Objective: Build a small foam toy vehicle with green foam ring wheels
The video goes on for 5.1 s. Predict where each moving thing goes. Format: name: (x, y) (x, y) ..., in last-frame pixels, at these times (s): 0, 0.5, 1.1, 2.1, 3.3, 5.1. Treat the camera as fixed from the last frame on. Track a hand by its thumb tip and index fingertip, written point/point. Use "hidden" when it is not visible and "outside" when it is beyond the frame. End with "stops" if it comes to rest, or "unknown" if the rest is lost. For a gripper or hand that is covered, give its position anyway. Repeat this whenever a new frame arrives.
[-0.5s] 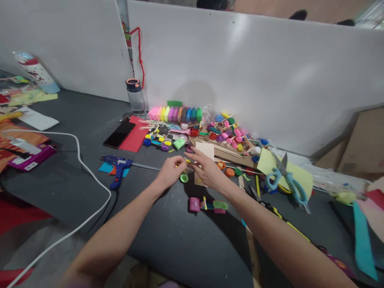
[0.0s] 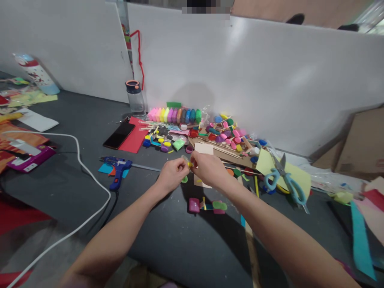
clear plastic bag of yellow clay: (190, 165) (189, 165) (187, 164) (180, 166) (181, 167) hidden
left hand: (192, 166)/(189, 161) (191, 168)/(188, 161) (191, 165)/(188, 159) (188, 161)/(188, 161) (182, 158)/(181, 161) unknown
right hand: (186, 165)/(188, 159) (185, 168)/(186, 161) (186, 167)/(186, 160) (183, 165)/(183, 158) (186, 161)/(189, 166) (168, 177)/(171, 137)

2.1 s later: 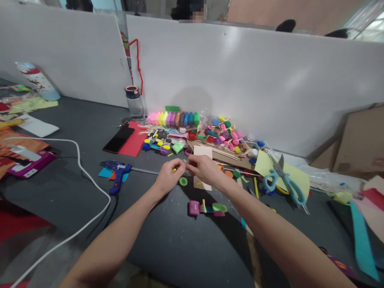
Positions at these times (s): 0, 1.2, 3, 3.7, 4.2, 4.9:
small yellow clay piece: hidden hidden hidden (203, 174) (210, 184) (208, 190)
clear plastic bag of yellow clay: (179, 169) (180, 170) hidden (185, 161) stops
right hand: (182, 167)/(183, 160) (185, 164)/(189, 169) (167, 179)/(170, 140) (205, 173)/(200, 167) (212, 185)/(208, 182) (205, 194)/(203, 187)

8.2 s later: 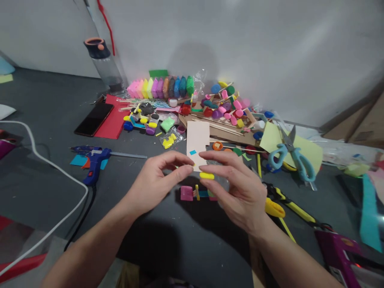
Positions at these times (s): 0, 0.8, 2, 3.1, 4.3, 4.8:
green foam clay ring: hidden (173, 166) (195, 186) (194, 185) stops
small yellow clay piece: (206, 175) (211, 161) (201, 176) stops
left hand: (193, 166)/(192, 167) (175, 163)/(177, 164) (196, 183)/(195, 179) (194, 183)/(195, 182) (194, 180)/(197, 177) (194, 179)/(197, 176)
right hand: (202, 177)/(198, 169) (207, 164)/(207, 157) (201, 175)/(202, 174) (198, 178)/(200, 177) (198, 175)/(200, 175) (201, 173)/(198, 169)

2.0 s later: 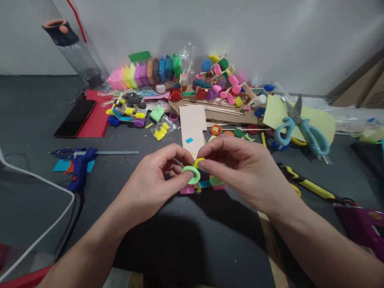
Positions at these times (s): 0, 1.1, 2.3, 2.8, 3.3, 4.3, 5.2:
green foam clay ring: (191, 174) (190, 174) (189, 172) (188, 171) (188, 172) (187, 168) (179, 166)
right hand: (197, 161)/(199, 160) (194, 165)/(197, 163) (194, 160)/(197, 161) (198, 157)/(194, 154) (197, 162)/(197, 166) (197, 165)/(193, 164) (205, 163)/(201, 157)

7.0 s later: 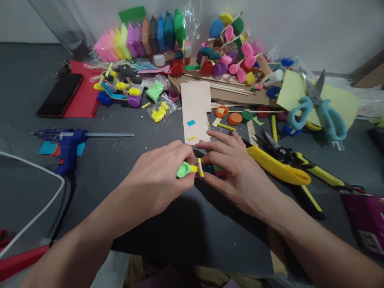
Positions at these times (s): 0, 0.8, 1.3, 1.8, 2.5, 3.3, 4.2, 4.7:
small yellow clay piece: (193, 169) (195, 168) (194, 167) (195, 167) (195, 168) (196, 169) (193, 166) (203, 168)
left hand: (191, 170)/(189, 169) (191, 169)/(190, 169) (194, 169)/(191, 167) (192, 168)/(193, 168) (190, 170)/(190, 159) (190, 175)/(190, 169) (194, 169)/(192, 168) (205, 172)/(201, 168)
right hand: (201, 170)/(200, 171) (202, 170)/(199, 172) (202, 170)/(200, 169) (202, 169)/(197, 169) (204, 169)/(203, 165) (201, 171)/(200, 170) (202, 170)/(201, 172) (221, 171)/(212, 157)

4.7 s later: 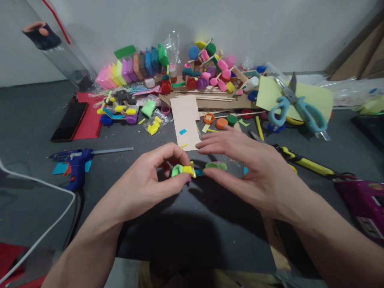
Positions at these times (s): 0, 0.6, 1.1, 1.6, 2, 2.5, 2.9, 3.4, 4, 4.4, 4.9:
green foam clay ring: (177, 170) (187, 179) (189, 182) (187, 180) (188, 182) (184, 170) (182, 166) (183, 164) (173, 153) (165, 147) (168, 152)
small yellow clay piece: (188, 170) (197, 175) (202, 176) (203, 176) (204, 179) (206, 169) (207, 158) (202, 164) (222, 141) (225, 137) hidden
left hand: (190, 173)/(186, 170) (194, 175)/(191, 167) (193, 172)/(190, 165) (194, 173)/(187, 170) (195, 179)/(192, 175) (192, 168)/(185, 165) (190, 164)/(185, 160) (190, 163)/(185, 160) (177, 149)/(180, 148) (171, 148)/(173, 144) (173, 149)/(174, 146)
right hand: (203, 171)/(195, 159) (199, 176)/(197, 178) (197, 180)/(195, 176) (200, 180)/(198, 178) (197, 181)/(199, 181) (207, 170)/(208, 173) (213, 155)/(208, 155) (201, 164)/(202, 170) (216, 134)/(216, 139) (223, 134)/(218, 131) (232, 137)/(225, 129)

